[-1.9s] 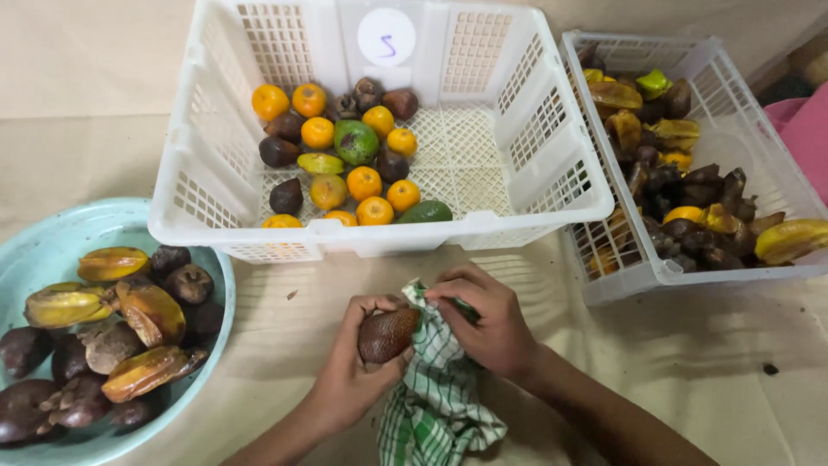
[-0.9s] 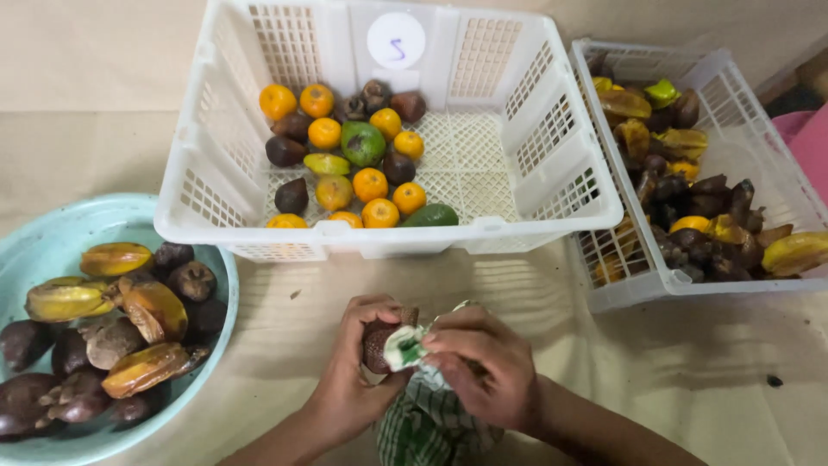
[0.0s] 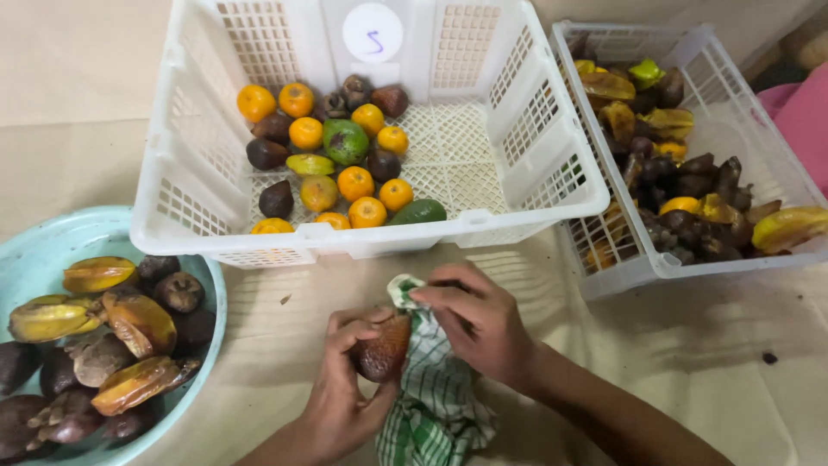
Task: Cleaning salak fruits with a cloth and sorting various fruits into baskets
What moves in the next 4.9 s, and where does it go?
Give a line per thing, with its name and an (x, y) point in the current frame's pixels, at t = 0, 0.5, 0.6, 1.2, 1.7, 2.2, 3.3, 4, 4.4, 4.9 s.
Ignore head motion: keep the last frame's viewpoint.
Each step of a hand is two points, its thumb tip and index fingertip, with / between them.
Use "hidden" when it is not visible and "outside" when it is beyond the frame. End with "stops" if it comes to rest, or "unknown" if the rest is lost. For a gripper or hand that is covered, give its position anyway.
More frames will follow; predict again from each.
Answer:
reddish-brown scaly salak fruit: (383, 347) (378, 345) (378, 345) (386, 323) (384, 303) (376, 299) (380, 311) (388, 313) (377, 315) (358, 286)
green and white checked cloth: (433, 395) (419, 402) (427, 408) (422, 410) (423, 400) (418, 400) (422, 395) (423, 380) (421, 382) (421, 374)
left hand: (390, 368)/(375, 333) (390, 358)/(387, 315) (400, 355)/(390, 312) (401, 356)/(397, 299) (405, 334)/(389, 283) (411, 324)/(388, 274) (400, 327)/(390, 289) (404, 336)/(391, 290) (385, 335)/(385, 292) (372, 305)/(349, 279)
right hand: (433, 298)/(414, 290) (416, 366)/(393, 361) (419, 337)/(398, 331) (406, 341)/(394, 336) (410, 319)/(397, 309) (397, 311)/(383, 301) (399, 310)/(386, 302) (416, 283)/(406, 273) (414, 289)/(404, 281) (420, 287)/(413, 281)

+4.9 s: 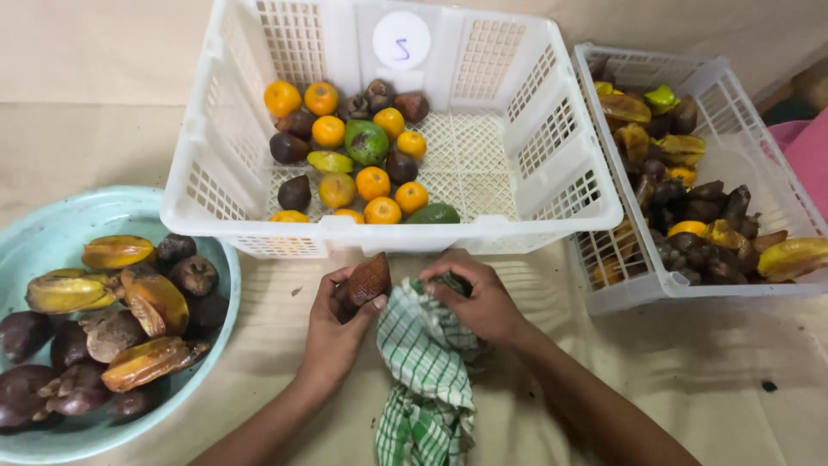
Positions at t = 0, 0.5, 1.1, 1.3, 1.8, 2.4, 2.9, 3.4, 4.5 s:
reddish-brown scaly salak fruit: (367, 281) (387, 289) (390, 293) (390, 294) (391, 295) (385, 295) (380, 304) (379, 305) (385, 311)
green and white checked cloth: (426, 370) (428, 378) (427, 389) (428, 385) (427, 387) (427, 394) (427, 387) (428, 384) (428, 394)
left hand: (380, 300)/(359, 273) (387, 304)/(384, 272) (379, 302)/(390, 296) (379, 298)/(382, 301) (378, 296)/(395, 301) (392, 309)/(395, 293) (394, 315)/(382, 288) (390, 308)/(385, 288) (371, 295)/(391, 280)
right hand: (429, 285)/(422, 279) (424, 305)/(423, 293) (418, 333)/(406, 327) (433, 316)/(425, 309) (433, 312)/(412, 306) (395, 337)/(384, 329) (428, 306)/(417, 290) (428, 306)/(417, 296) (405, 349)/(428, 338)

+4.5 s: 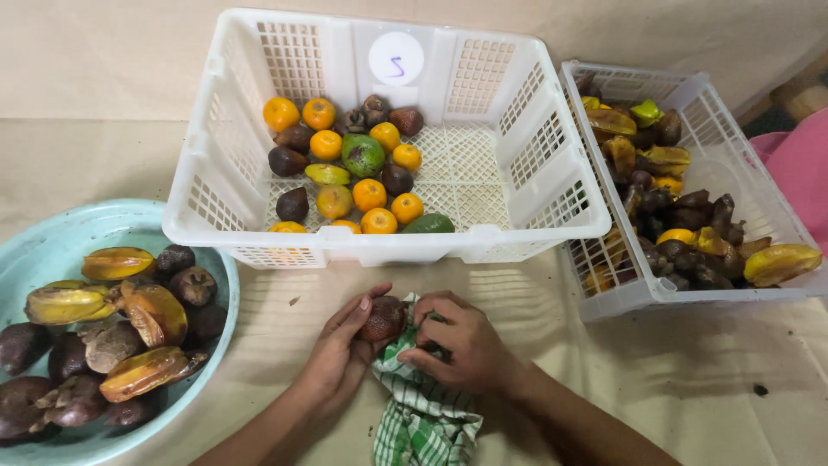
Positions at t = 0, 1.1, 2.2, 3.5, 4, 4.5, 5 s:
reddish-brown scaly salak fruit: (382, 318) (382, 324) (382, 316) (377, 315) (376, 335) (465, 149) (447, 132)
green and white checked cloth: (424, 399) (424, 394) (427, 399) (428, 402) (424, 414) (447, 358) (447, 358)
left hand: (368, 302)/(387, 287) (382, 310)/(395, 288) (373, 301)/(389, 288) (362, 296)/(380, 283) (408, 356)/(381, 317) (455, 434)/(462, 375) (437, 403)/(430, 403)
right hand: (401, 354)/(424, 344) (417, 320)/(405, 312) (415, 331)/(400, 324) (390, 373)/(375, 365) (393, 386)/(382, 312) (457, 179)/(470, 132) (452, 146)/(458, 132)

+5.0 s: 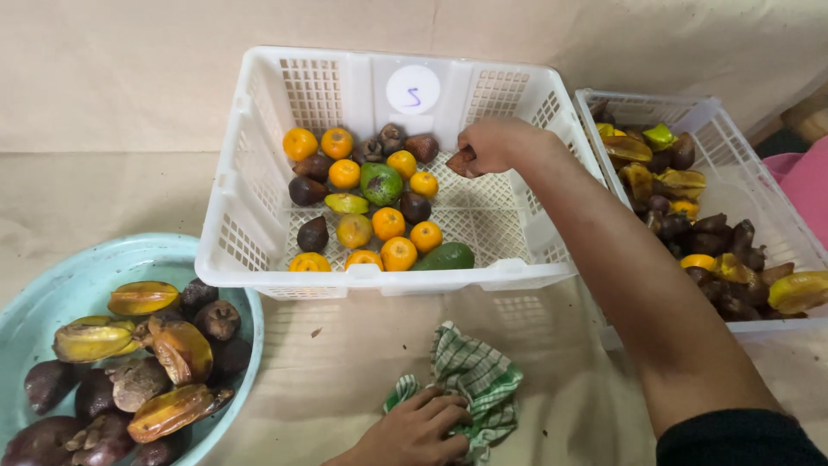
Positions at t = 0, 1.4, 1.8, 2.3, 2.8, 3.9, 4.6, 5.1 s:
reddish-brown scaly salak fruit: (464, 162) (443, 170) stops
green and white checked cloth: (466, 388) (466, 388) (466, 388) (466, 388) (482, 397) (454, 435) (449, 450) (452, 433)
small round reddish mangosteen: (657, 205) hidden hidden (665, 198) (711, 171) (435, 364) (408, 338) (409, 343)
left hand: (465, 439)/(457, 439) (452, 442)/(458, 429) (454, 439)/(460, 427) (457, 439)/(461, 427) outside/(479, 430) (439, 392)/(431, 344) (418, 367)/(402, 324) (422, 369)/(397, 333)
right hand: (470, 175)/(475, 161) (675, 174)/(659, 164) (684, 207)/(669, 203) (680, 209)/(671, 193) (706, 186)/(706, 159) (456, 366)/(449, 357) (433, 436)/(433, 425) (453, 363)/(461, 346)

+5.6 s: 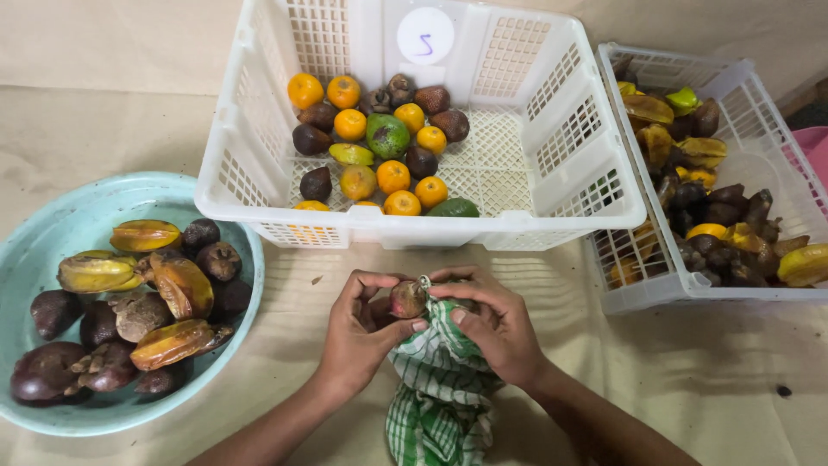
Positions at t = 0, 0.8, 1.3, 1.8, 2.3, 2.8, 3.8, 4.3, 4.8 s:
small round reddish mangosteen: (408, 299) (416, 302) (417, 306) (410, 298) (416, 309) (418, 310) (411, 312) stops
left hand: (423, 325)/(395, 288) (420, 327)/(416, 280) (426, 330)/(414, 284) (417, 323)/(405, 277) (423, 340)/(414, 286) (424, 338)/(416, 287) (419, 339)/(411, 287) (425, 343)/(419, 292) (421, 344)/(416, 297)
right hand: (452, 312)/(430, 293) (439, 314)/(431, 287) (443, 316)/(437, 303) (448, 313)/(450, 285) (450, 320)/(440, 298) (453, 332)/(435, 323) (451, 343)/(443, 298) (450, 329)/(446, 317) (460, 321)/(446, 303)

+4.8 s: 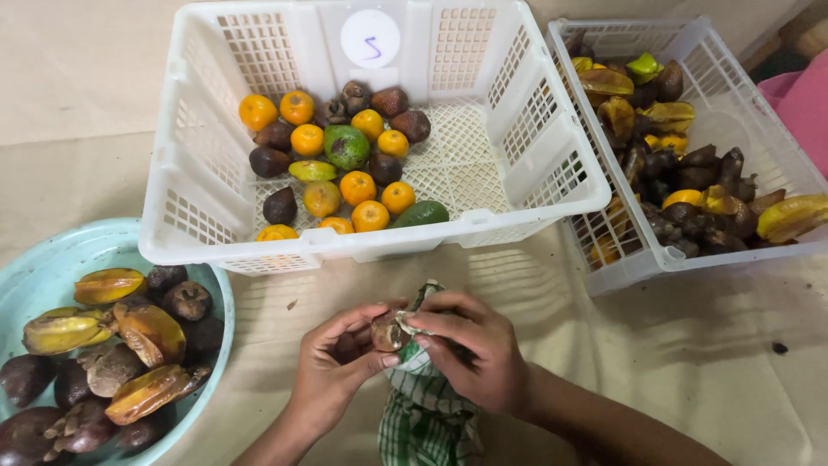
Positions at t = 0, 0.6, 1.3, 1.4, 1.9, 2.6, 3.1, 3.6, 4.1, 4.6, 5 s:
small round reddish mangosteen: (388, 333) (395, 337) (390, 338) (392, 338) (395, 339) (380, 297) (377, 306) (378, 315) (381, 317) (377, 318) (379, 326)
left hand: (397, 361)/(387, 313) (405, 369)/(384, 324) (396, 367)/(384, 314) (398, 368)/(387, 315) (400, 365)/(390, 318) (396, 315)/(370, 289) (402, 328)/(364, 299) (402, 332)/(378, 296) (408, 331)/(389, 298) (390, 334)/(380, 299) (403, 338)/(380, 301)
right hand: (427, 335)/(411, 319) (425, 358)/(414, 346) (422, 334)/(410, 315) (424, 337)/(412, 318) (434, 379)/(415, 363) (408, 292)/(399, 283) (411, 300)/(408, 293) (401, 325)/(392, 319) (408, 324)/(392, 319) (409, 347)/(394, 337) (409, 342)/(390, 330)

